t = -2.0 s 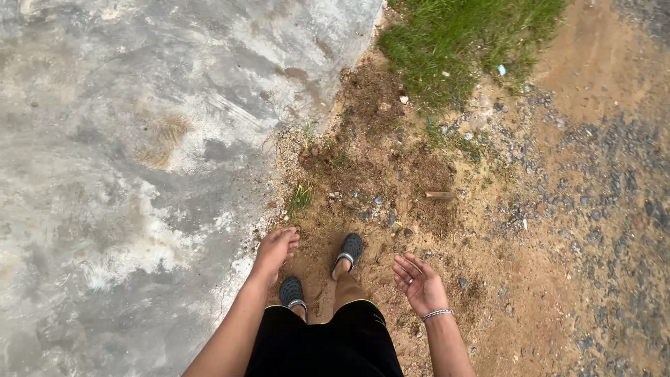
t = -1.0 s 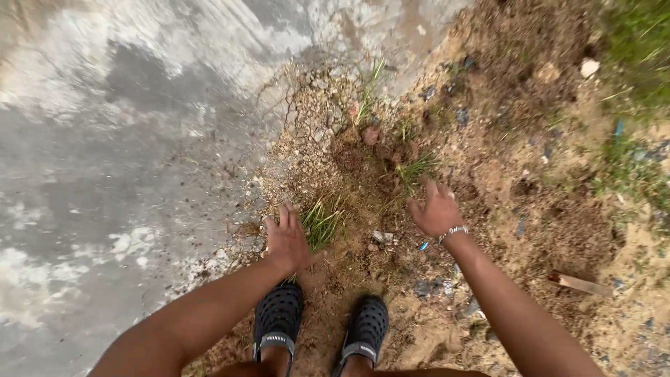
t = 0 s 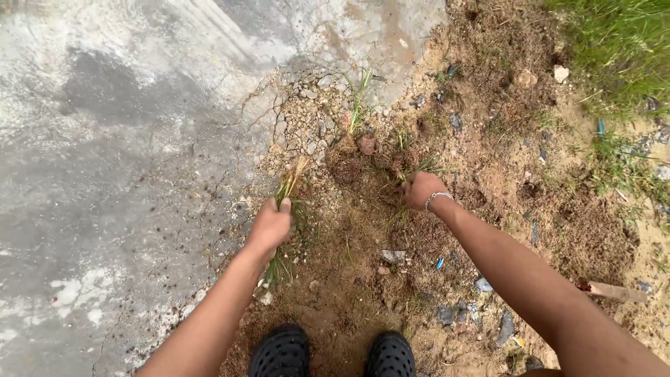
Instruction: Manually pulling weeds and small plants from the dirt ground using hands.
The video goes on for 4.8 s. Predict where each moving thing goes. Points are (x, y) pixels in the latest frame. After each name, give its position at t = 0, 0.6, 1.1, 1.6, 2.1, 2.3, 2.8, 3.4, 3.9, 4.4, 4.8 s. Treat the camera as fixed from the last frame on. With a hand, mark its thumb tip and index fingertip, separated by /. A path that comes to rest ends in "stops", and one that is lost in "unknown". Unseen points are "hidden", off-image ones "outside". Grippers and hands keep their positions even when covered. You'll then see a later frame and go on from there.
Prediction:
bunch of grassy weeds with roots: (284, 199) (338, 224) (307, 219) (317, 212) (374, 188) (366, 198) (343, 212) (365, 224) (343, 184) (314, 209) (339, 214)
left hand: (288, 200)/(285, 203) (339, 207)/(345, 216) (320, 218)/(314, 229) (329, 207)/(325, 216) (374, 155)/(385, 171) (369, 176)/(374, 185) (351, 199)/(323, 208) (369, 204)/(373, 212) (321, 184)/(333, 179) (300, 202)/(310, 203) (332, 213)/(343, 213)
right hand: (403, 183)/(408, 191) (351, 226)/(353, 232) (400, 211)/(431, 214) (417, 162)/(421, 178) (381, 194)/(384, 188) (403, 205)/(404, 183) (420, 186)/(389, 150) (438, 155)/(434, 135) (360, 221)/(353, 184) (359, 189)/(332, 133) (368, 174)/(367, 157)

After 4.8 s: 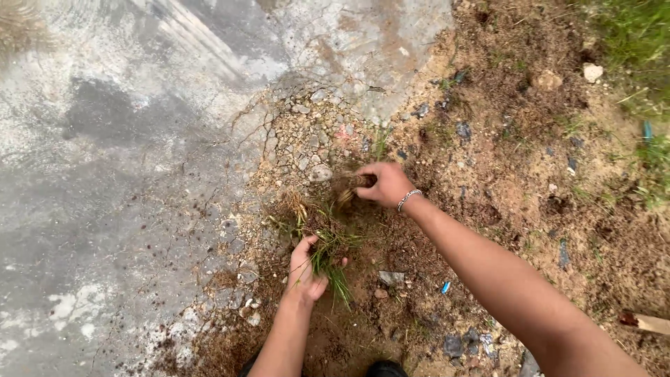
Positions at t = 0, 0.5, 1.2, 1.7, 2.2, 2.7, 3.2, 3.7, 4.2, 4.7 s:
bunch of grassy weeds with roots: (322, 237) (308, 211) (250, 203) (201, 236) (221, 243) (259, 242) (276, 235) (279, 226) (245, 228) (225, 238)
left hand: (315, 235)/(329, 234) (297, 213)/(315, 199) (230, 204)/(250, 187) (181, 244)/(201, 222) (203, 247)/(224, 230) (243, 247)/(262, 236) (256, 242)/(276, 231) (273, 223)/(291, 208) (227, 233)/(251, 220) (207, 240)/(228, 226)
right hand: (357, 192)/(358, 175) (324, 229)/(323, 208) (340, 231)/(339, 185) (284, 251)/(281, 208) (340, 263)/(326, 206) (353, 253)/(331, 250) (346, 206)/(341, 200) (292, 254)/(288, 207) (315, 247)/(315, 205) (324, 251)/(317, 251)

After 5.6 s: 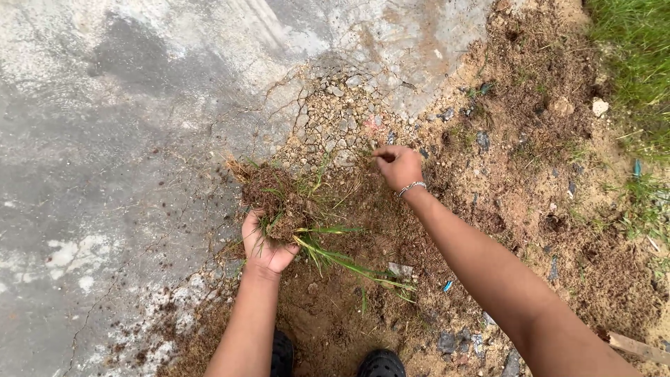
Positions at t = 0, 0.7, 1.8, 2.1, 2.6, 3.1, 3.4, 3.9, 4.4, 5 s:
bunch of grassy weeds with roots: (277, 202) (281, 197) (288, 204) (292, 201) (308, 179) (309, 182) (302, 184) (350, 181) hidden hidden
left hand: (264, 203)/(286, 197) (267, 200)/(289, 192) (273, 205)/(293, 198) (278, 203)/(300, 196) (295, 177)/(318, 170) (296, 180)/(316, 175) (290, 182)/(311, 176) (334, 179)/(363, 174) unknown
right hand: (374, 160)/(370, 157) (383, 156)/(378, 153) (362, 214)/(356, 197) (360, 204)/(354, 200) (379, 206)/(378, 204) (354, 238)/(352, 230) (369, 233)/(362, 232) (401, 169)/(404, 174) unknown

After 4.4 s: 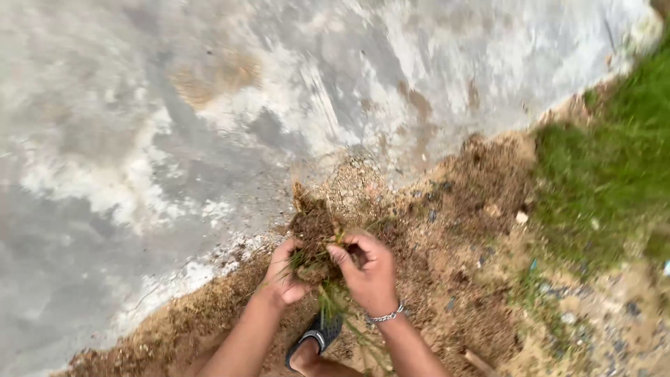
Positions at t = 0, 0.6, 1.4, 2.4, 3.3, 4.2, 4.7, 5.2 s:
bunch of grassy weeds with roots: (315, 241) outside hidden hidden hidden hidden hidden hidden
left hand: (300, 237)/(323, 237) outside unknown
right hand: (331, 249)/(339, 247) outside unknown

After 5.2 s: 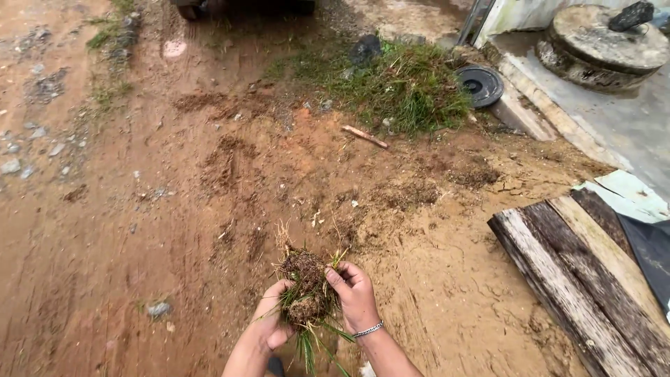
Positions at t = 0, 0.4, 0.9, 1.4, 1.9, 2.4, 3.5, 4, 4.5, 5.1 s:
bunch of grassy weeds with roots: (307, 287) (310, 173) (338, 103) (387, 50) (442, 5) hidden hidden hidden hidden hidden
left hand: (292, 282)/(309, 283) (302, 168)/(316, 173) (333, 97)/(343, 102) (384, 46)/(390, 50) outside/(443, 5) outside/(465, 2) (420, 72)/(436, 84) (333, 132)/(345, 152) (350, 256)/(351, 278) outside
right hand: (329, 274)/(330, 269) (330, 168)/(332, 167) (354, 102)/(356, 104) (401, 49)/(401, 51) outside/(459, 11) (483, 13)/(469, 12) (422, 80)/(432, 87) (336, 132)/(347, 148) (262, 289)/(265, 295) outside

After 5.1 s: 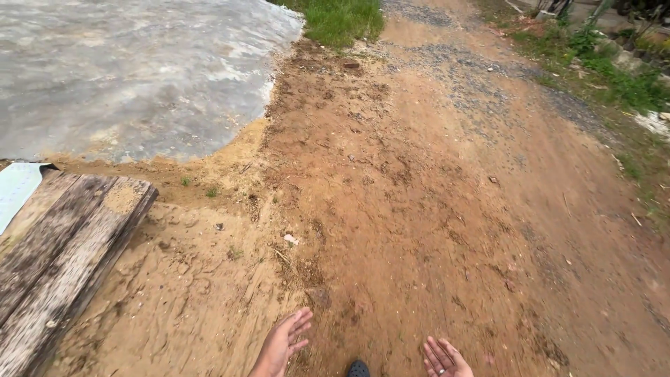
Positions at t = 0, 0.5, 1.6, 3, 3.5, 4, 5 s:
left hand: (294, 313)/(307, 309) (339, 174)/(347, 175) (318, 63)/(320, 67) outside outside outside outside
right hand: (451, 344)/(440, 338) (423, 187)/(413, 188) (370, 56)/(364, 60) outside outside outside outside

